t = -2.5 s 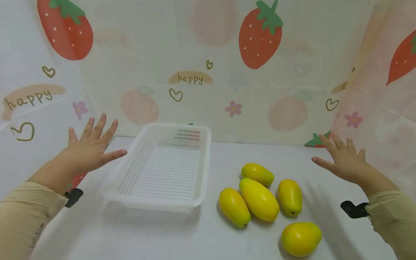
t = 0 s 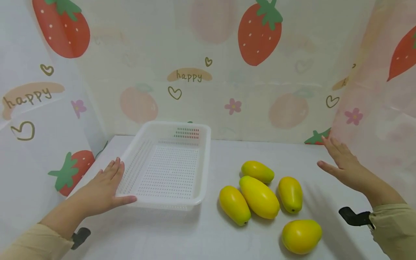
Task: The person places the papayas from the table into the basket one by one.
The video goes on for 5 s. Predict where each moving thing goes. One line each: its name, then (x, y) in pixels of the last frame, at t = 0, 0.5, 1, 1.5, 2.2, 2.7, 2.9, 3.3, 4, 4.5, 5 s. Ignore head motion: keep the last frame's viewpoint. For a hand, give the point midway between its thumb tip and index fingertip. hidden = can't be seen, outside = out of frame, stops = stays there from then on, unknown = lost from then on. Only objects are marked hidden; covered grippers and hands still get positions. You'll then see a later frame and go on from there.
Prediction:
plump yellow papaya: (302, 236) (302, 236) (302, 236) (302, 236) (302, 236) (299, 236) (298, 233) (297, 231) (295, 229) (298, 223) (295, 209)
right hand: (311, 149) (313, 160) (308, 188) (302, 201) (295, 217) (292, 219) (291, 219) (291, 217) (292, 213) (296, 208) (294, 196)

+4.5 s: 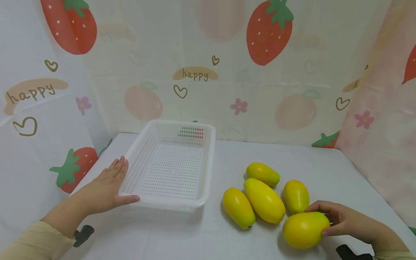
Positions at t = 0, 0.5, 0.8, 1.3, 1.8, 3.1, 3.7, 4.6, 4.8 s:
plump yellow papaya: (306, 230) (303, 215) (296, 204) (283, 186) (258, 154) (191, 131) (169, 139) (156, 168) (160, 172)
right hand: (303, 213) (302, 201) (296, 192) (284, 177) (261, 151) (197, 129) (177, 136) (162, 161) (164, 164)

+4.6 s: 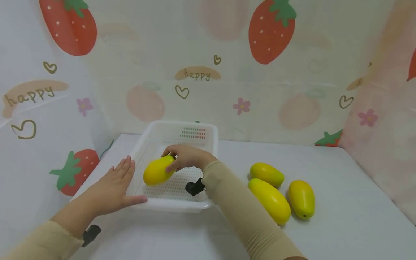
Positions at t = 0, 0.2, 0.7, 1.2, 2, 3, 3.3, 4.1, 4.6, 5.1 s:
plump yellow papaya: (160, 170) (163, 174) (164, 177) (164, 180) (168, 178) stops
right hand: (165, 163) (167, 166) (168, 167) (170, 169) (174, 159) (185, 148) (191, 146) (235, 142) (263, 143) (287, 151)

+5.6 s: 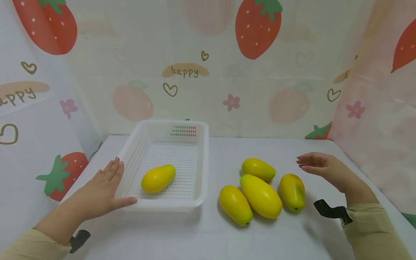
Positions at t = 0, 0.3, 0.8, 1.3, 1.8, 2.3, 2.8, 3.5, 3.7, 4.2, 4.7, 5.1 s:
yellow papaya with dark tip: (292, 192) (292, 192) (294, 193) (297, 196) (298, 195) (297, 196) (299, 195) (300, 189) (301, 186) (298, 171) (289, 156) (277, 148)
right hand: (290, 161) (285, 169) (284, 176) (291, 180) (295, 186) (292, 188) (293, 187) (296, 181) (297, 179) (296, 166) (287, 153) (276, 145)

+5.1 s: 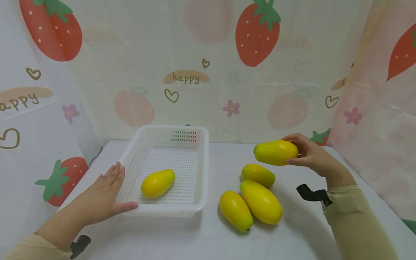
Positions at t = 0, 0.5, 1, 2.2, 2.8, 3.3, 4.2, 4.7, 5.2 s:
plump yellow papaya: (158, 183) (158, 183) (158, 183) (158, 183) (158, 183) (156, 180) (152, 175) (152, 173) (144, 170)
yellow papaya with dark tip: (276, 152) (261, 145) (231, 146) (173, 163) (162, 171) (159, 178) (155, 180) (149, 181) (146, 183)
right hand: (276, 150) (262, 143) (234, 143) (179, 156) (167, 164) (165, 167) (160, 171) (154, 172) (150, 173)

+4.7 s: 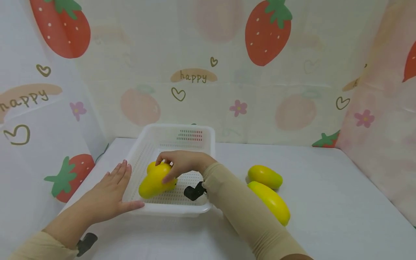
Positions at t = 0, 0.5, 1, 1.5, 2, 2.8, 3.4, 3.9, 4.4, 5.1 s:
plump yellow papaya: (160, 173) (152, 170) (157, 171) stops
yellow papaya with dark tip: (156, 181) (153, 183) (153, 187) (153, 192) stops
right hand: (161, 171) (156, 173) (156, 179) (159, 180) (158, 177) (161, 168) (186, 156) (216, 149) (243, 151) (268, 161)

